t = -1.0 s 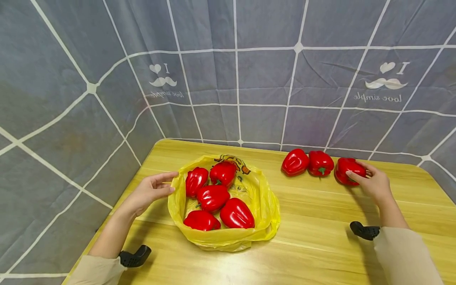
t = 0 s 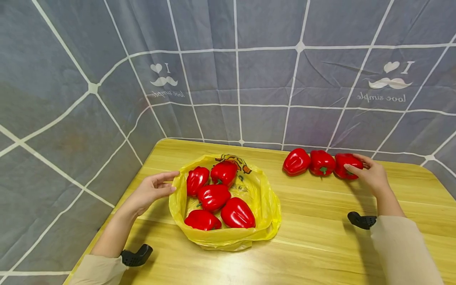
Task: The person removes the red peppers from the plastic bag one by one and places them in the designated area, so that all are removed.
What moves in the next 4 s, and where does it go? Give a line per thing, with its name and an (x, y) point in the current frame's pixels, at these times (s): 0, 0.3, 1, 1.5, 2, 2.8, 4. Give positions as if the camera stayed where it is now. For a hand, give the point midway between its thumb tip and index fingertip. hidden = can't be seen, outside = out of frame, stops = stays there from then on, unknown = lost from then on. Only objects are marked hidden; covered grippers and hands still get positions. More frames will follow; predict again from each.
right hand: (348, 160) (351, 155) (341, 154) (304, 168) (261, 190) (234, 210) (230, 215)

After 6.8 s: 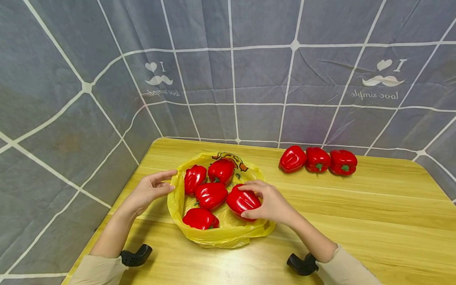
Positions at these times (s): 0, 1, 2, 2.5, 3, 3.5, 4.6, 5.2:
red bell pepper: (244, 202) (255, 188) (273, 182) (287, 183) (297, 189) (300, 193) (299, 189) (296, 185)
right hand: (237, 201) (249, 188) (269, 180) (284, 180) (293, 185) (297, 188) (295, 184) (293, 180)

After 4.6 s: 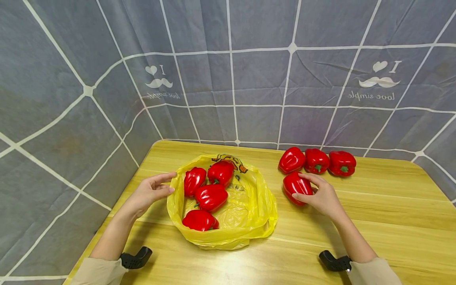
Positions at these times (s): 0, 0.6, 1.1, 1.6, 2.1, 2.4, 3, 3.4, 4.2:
right hand: (294, 185) (292, 181) (292, 181) (289, 176) (264, 184) (244, 194) (214, 210) (203, 216) (197, 225)

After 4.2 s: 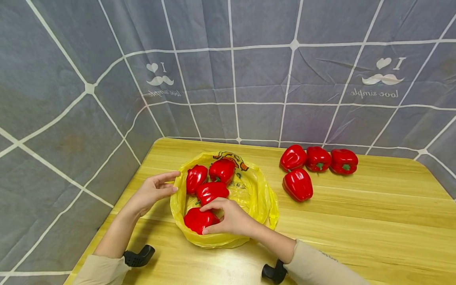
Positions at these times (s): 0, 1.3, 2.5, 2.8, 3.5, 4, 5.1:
red bell pepper: (200, 220) (200, 222) (206, 217) (208, 214) (218, 206) (235, 197) (273, 181)
right hand: (199, 223) (197, 226) (206, 217) (209, 214) (219, 204) (238, 194) (279, 179)

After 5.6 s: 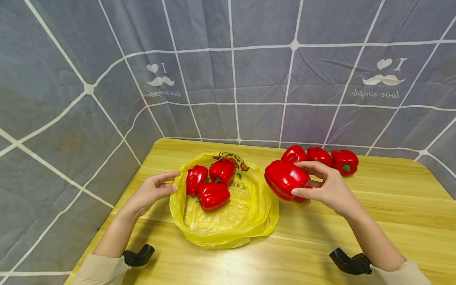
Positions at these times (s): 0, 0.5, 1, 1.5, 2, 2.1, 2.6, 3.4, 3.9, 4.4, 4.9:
red bell pepper: (286, 180) (297, 174) (308, 175) (321, 172) (328, 174) (330, 174) (336, 182) (329, 188) (327, 186) stops
right hand: (292, 177) (305, 172) (315, 172) (327, 173) (336, 174) (338, 174) (342, 181) (334, 184) (331, 180) (333, 178) (335, 168)

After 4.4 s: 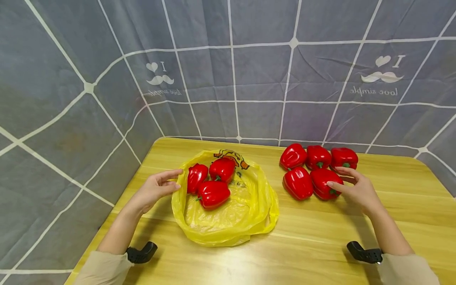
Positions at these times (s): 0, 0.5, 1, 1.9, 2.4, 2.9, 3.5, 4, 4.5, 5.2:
right hand: (332, 176) (334, 167) (311, 160) (259, 164) (232, 174) (221, 184) (212, 191) (211, 197) stops

